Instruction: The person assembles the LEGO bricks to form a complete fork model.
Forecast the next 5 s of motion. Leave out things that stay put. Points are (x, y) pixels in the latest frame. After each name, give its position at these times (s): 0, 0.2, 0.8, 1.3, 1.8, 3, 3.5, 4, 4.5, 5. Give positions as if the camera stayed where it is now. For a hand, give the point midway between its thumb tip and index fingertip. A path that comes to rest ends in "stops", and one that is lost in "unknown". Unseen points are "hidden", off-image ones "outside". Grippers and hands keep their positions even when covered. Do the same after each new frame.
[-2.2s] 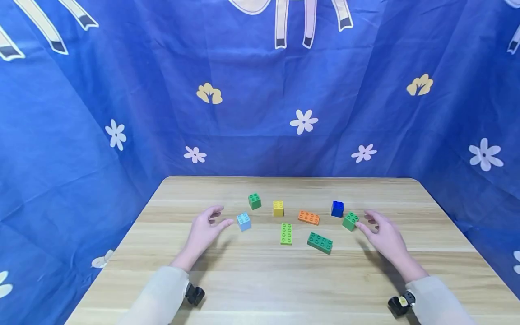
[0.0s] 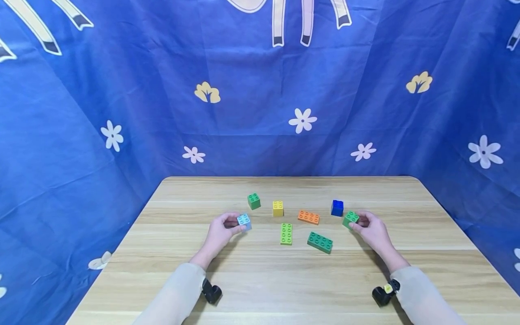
light blue square brick: (244, 221) (244, 222) (246, 226) (252, 232) (260, 236) (273, 245) (275, 247) stops
green square brick: (350, 219) (350, 220) (348, 225) (345, 228) (341, 228) (318, 235) (308, 237) (301, 239) (294, 239) (285, 238)
left hand: (229, 223) (229, 223) (230, 227) (236, 231) (243, 236) (258, 245) (260, 248) stops
right hand: (341, 219) (341, 219) (339, 224) (335, 226) (329, 227) (306, 235) (297, 238) (288, 239) (282, 239) (273, 238)

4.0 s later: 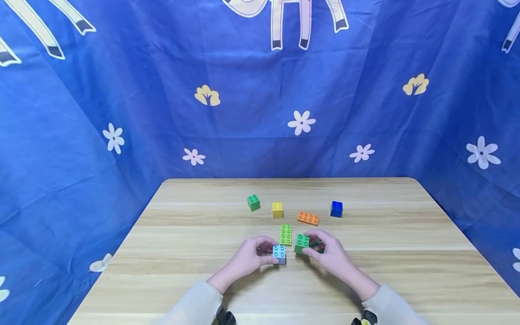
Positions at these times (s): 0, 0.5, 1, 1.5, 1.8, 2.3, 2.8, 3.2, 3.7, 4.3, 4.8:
green square brick: (302, 244) (295, 244) (287, 243) (281, 244) (279, 247) (278, 247) (278, 246) (278, 247) (279, 247) (278, 246) (272, 244)
right hand: (290, 244) (284, 244) (274, 243) (268, 244) stops

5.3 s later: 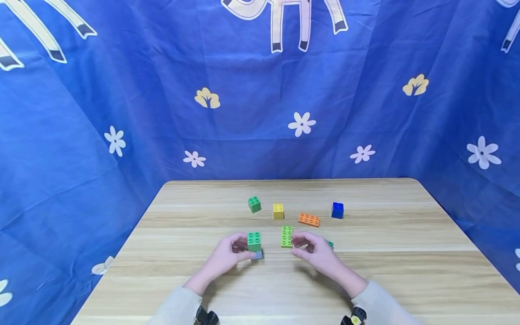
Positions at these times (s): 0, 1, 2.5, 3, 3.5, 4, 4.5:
light blue square brick: (257, 255) (239, 251) stops
green square brick: (254, 241) (236, 239) stops
left hand: (241, 248) (222, 246) (229, 228) (247, 231) (259, 236) (267, 242) (273, 244)
right hand: (278, 245) (295, 242) (314, 228) (313, 224) (309, 221) stops

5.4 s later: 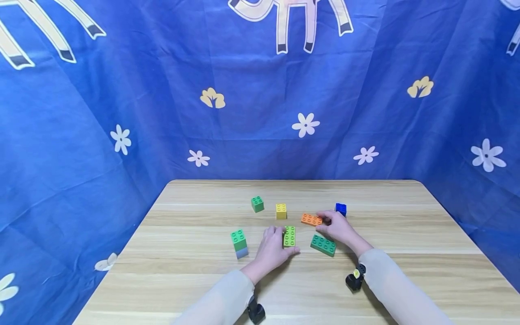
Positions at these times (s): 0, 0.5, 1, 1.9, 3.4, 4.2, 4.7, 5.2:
lime green flat brick: (290, 237) (290, 236) (289, 236) (288, 239) (283, 256) (278, 265) stops
orange flat brick: (312, 219) (312, 220) (316, 221) (324, 228) (318, 249) (307, 264) (305, 266) (302, 267)
left hand: (279, 240) (278, 239) (274, 240) (272, 242) (266, 259) (262, 268) stops
right hand: (303, 221) (302, 221) (306, 223) (315, 229) (308, 253) (297, 268) stops

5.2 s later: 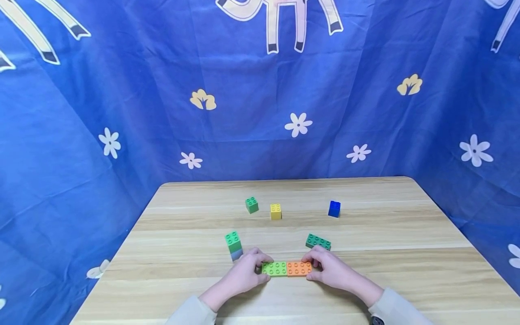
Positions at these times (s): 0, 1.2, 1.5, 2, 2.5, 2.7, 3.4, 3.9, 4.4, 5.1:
right hand: (290, 272) (289, 271) (289, 270) (292, 266) (301, 250) (306, 244) (318, 228) (322, 221) (327, 215) (328, 208)

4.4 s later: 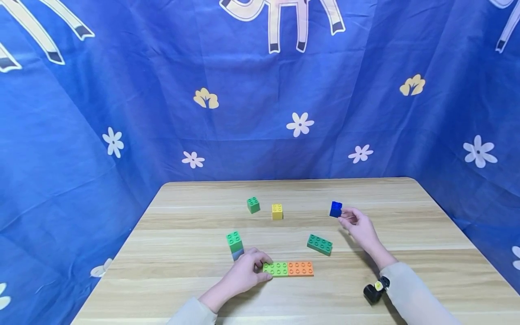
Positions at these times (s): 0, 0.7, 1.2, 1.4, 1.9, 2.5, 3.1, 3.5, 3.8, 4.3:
dark blue square brick: (336, 209) (336, 209) (336, 208) (336, 208) (338, 210) (337, 215) (332, 221) (328, 230) (326, 236) (316, 254)
right hand: (328, 215) (330, 208) (327, 205) (326, 206) (327, 208) (326, 212) (321, 220) (315, 229) (313, 235) (302, 253)

